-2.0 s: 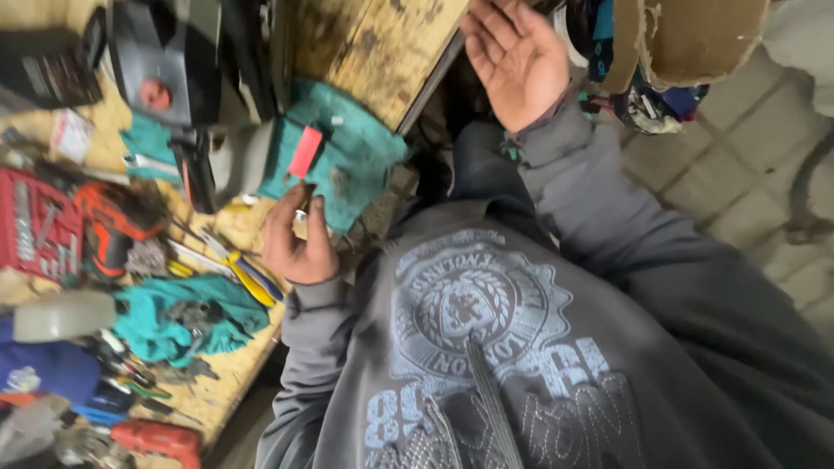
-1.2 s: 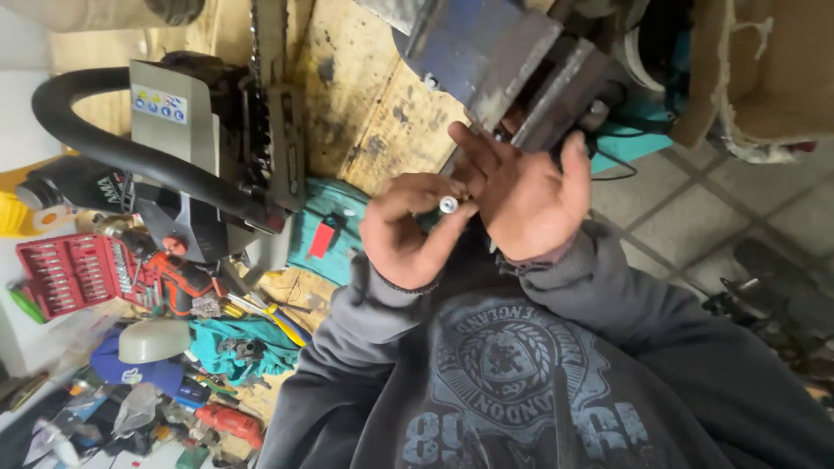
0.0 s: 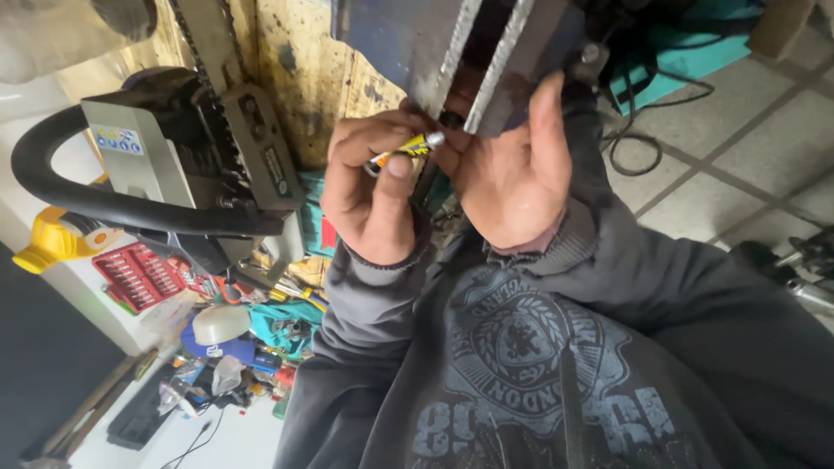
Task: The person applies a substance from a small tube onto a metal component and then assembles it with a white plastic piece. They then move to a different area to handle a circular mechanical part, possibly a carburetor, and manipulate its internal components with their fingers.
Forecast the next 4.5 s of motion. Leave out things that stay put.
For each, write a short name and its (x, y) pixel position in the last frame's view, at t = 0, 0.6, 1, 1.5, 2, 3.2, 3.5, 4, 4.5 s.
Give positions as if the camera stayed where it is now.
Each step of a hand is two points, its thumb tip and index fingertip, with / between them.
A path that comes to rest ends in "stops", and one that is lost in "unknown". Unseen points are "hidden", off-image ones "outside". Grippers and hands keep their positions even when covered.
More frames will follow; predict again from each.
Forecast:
small yellow and black glue tube: (408, 150) (405, 137) (406, 137) (403, 136) (402, 137) (399, 133) stops
left hand: (404, 155)/(404, 141) (393, 146)/(403, 132) (389, 147)/(400, 135) (386, 145)/(397, 134) (382, 144)/(395, 134) (372, 133)/(390, 129) (371, 130)/(384, 129) (373, 130)/(384, 124) (370, 128)/(381, 120)
right hand: (561, 88)/(472, 75) (557, 91)/(460, 79) (550, 98)/(450, 76) (549, 100)/(454, 82) (551, 105)/(452, 76) (542, 104)/(455, 66) (540, 95)/(450, 72) stops

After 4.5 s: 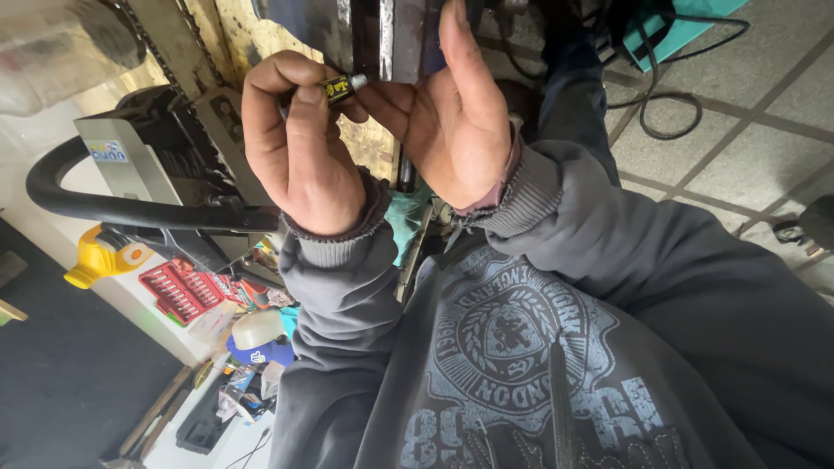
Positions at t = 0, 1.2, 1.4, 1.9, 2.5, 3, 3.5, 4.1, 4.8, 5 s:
small yellow and black glue tube: (334, 90) (336, 87) (337, 86) (331, 86) (337, 90) (341, 87) (346, 85) (350, 86) (344, 128) (335, 181)
left hand: (304, 90)/(312, 79) (307, 89)/(318, 79) (309, 88)/(318, 80) (300, 90)/(310, 78) (310, 96)/(309, 77) (316, 91)/(315, 82) (323, 89)/(320, 82) (327, 91)/(321, 82) (318, 134)/(316, 119) (319, 189)/(313, 172)
right hand: (464, 22)/(379, 18) (467, 18)/(381, 19) (468, 17)/(381, 20) (466, 24)/(382, 21) (471, 28)/(377, 28) (487, 36)/(395, 57) (487, 31)/(396, 46) (488, 33)/(394, 47) (498, 28)/(393, 33) (501, 56)/(406, 81)

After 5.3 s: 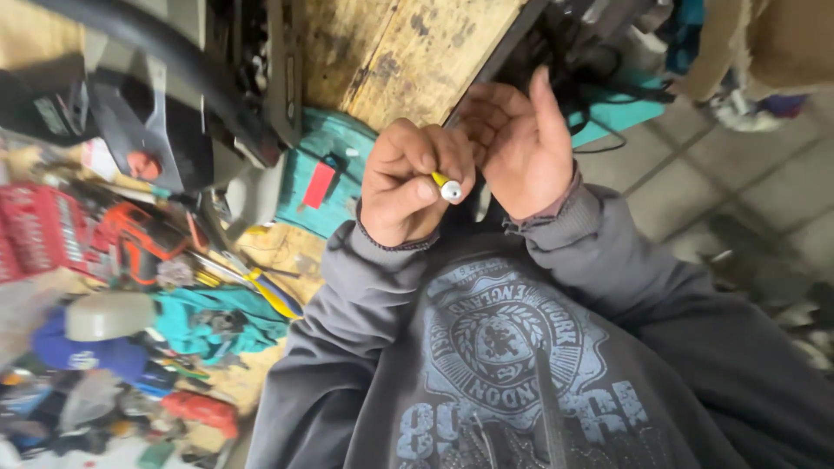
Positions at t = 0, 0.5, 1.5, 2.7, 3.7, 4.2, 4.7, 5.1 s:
small yellow and black glue tube: (444, 185) (292, 309) (254, 320) (269, 317) (368, 223) (388, 210) (361, 219) (312, 326)
flat teal cloth: (326, 172) (326, 172) (326, 172) (326, 172) (342, 189) (341, 194) (341, 189) (331, 196)
left hand: (425, 183)/(422, 168) (286, 311)/(272, 293) (264, 320)/(246, 319) (274, 317)/(254, 324) (363, 230)/(354, 221) (380, 220)/(382, 208) (351, 230)/(359, 209) (309, 341)/(307, 319)
right hand: (550, 75)/(476, 92) (427, 161)/(412, 158) (336, 253)/(328, 237) (464, 168)/(467, 157) (429, 188)/(421, 174) (427, 191)/(419, 179) (436, 181)/(425, 168) (483, 189)/(474, 161)

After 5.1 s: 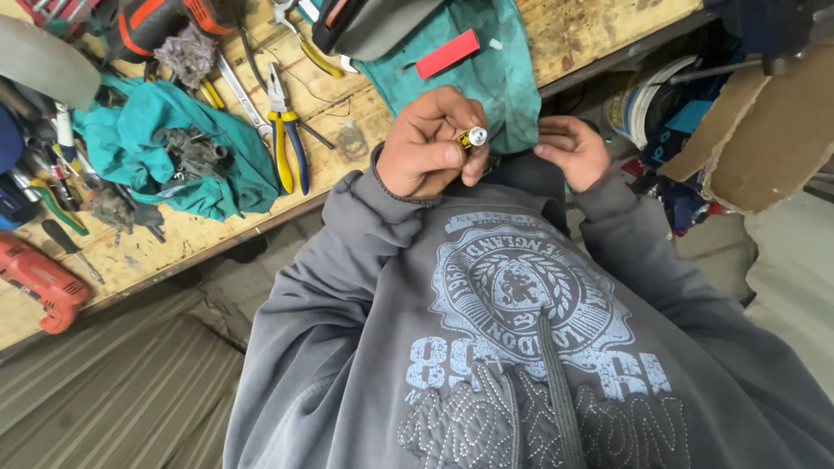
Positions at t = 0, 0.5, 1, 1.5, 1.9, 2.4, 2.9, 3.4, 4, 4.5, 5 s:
small yellow and black glue tube: (470, 138) (441, 148) (427, 166) (411, 154) (407, 140) (468, 82) (572, 27) (553, 70) (541, 102) (537, 102) (537, 95)
white plastic nozzle: (347, 125) (347, 125) (347, 125) (347, 125) (347, 125) (347, 125) hidden hidden (489, 78) (498, 68) (498, 82)
left hand: (456, 153)/(467, 130) (416, 141)/(442, 133) (406, 149)/(426, 139) (388, 143)/(406, 131) (391, 136)/(402, 118) (334, 146)/(324, 133) (335, 133)/(335, 111) (353, 147)/(348, 135) (476, 81)/(488, 51) (467, 56)/(484, 29) (472, 79)/(483, 51)
right hand: (539, 149)/(542, 123) (547, 134)/(552, 121) (438, 172)/(416, 149) (419, 154)/(394, 135) (402, 150)/(385, 124) (474, 88)/(473, 67) (573, 42)/(585, 2) (537, 76)/(552, 41) (530, 114)/(539, 73) (520, 113)/(535, 71) (524, 111)/(537, 65)

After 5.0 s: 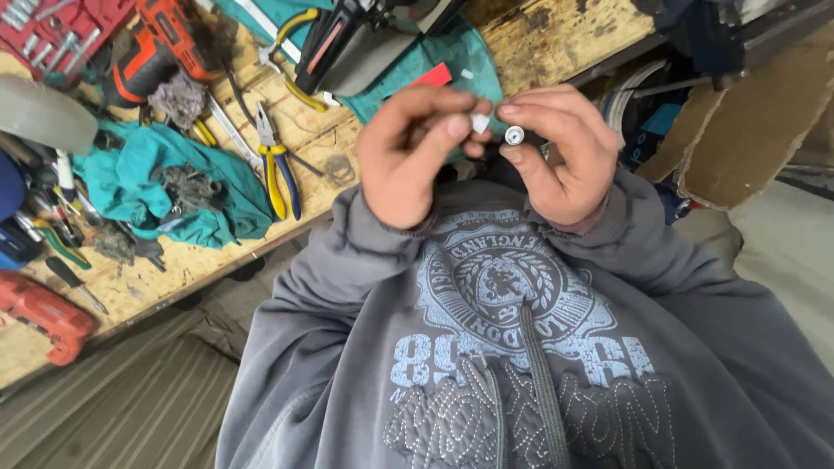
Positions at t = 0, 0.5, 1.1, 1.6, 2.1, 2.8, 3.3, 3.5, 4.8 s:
small yellow and black glue tube: (513, 134) (519, 124) (512, 115) (503, 118) (499, 131) (528, 137) (526, 128) (530, 131) (523, 141)
white plastic nozzle: (478, 122) (512, 123) (504, 109) (492, 113) (495, 122) (498, 136) (501, 129) (498, 129) (495, 144)
left hand: (455, 123)/(464, 97) (490, 131)/(493, 110) (480, 119)/(477, 95) (481, 121)/(482, 102) (477, 122)/(463, 123) (482, 140)/(489, 121) (486, 139)/(485, 122) (489, 140)/(489, 118) (485, 157)/(485, 132)
right hand: (503, 147)/(512, 109) (516, 132)/(525, 98) (507, 122)/(516, 92) (500, 127)/(510, 97) (497, 138)/(507, 113) (512, 143)/(522, 121) (507, 141)/(516, 117) (510, 139)/(519, 117) (508, 148)/(514, 129)

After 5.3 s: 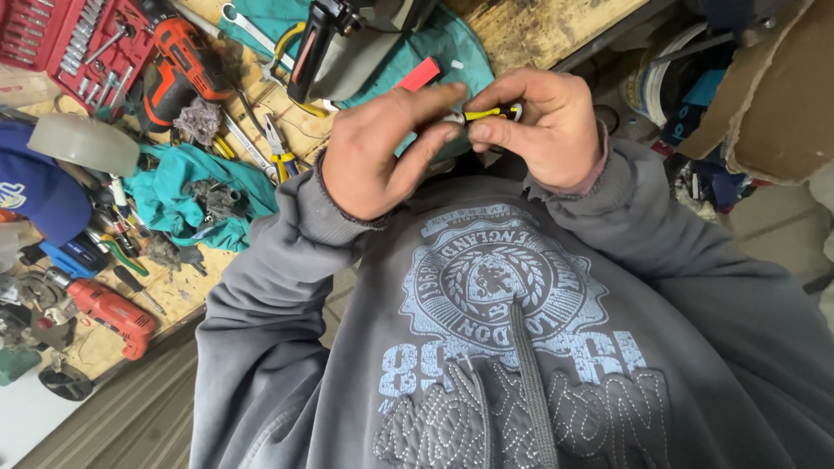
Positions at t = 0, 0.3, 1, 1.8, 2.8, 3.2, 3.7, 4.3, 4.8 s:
small yellow and black glue tube: (490, 113) (494, 106) (505, 125) (494, 129) (496, 128) (492, 132) (501, 133) (538, 78) (560, 78)
white plastic nozzle: (455, 117) (456, 113) (474, 136) (463, 135) hidden hidden (485, 139) (528, 68) (541, 77)
small translucent cap: (456, 64) (456, 64) (456, 64) (456, 64) (456, 64) (456, 64) (456, 64) (471, 69) (490, 75)
left hand: (452, 134)/(456, 105) (450, 127)/(443, 104) (461, 151)/(466, 126) (461, 150)/(461, 166) (473, 131)/(476, 155) (471, 156)/(473, 135) (482, 153)/(477, 143) (464, 77)/(463, 66) (485, 96)/(488, 67)
right hand: (481, 126)/(477, 106) (484, 117)/(478, 99) (500, 135)/(492, 121) (486, 139)/(483, 125) (499, 130)/(500, 116) (500, 127)/(493, 124) (505, 132)/(498, 130) (553, 70)/(542, 60) (566, 86)/(554, 65)

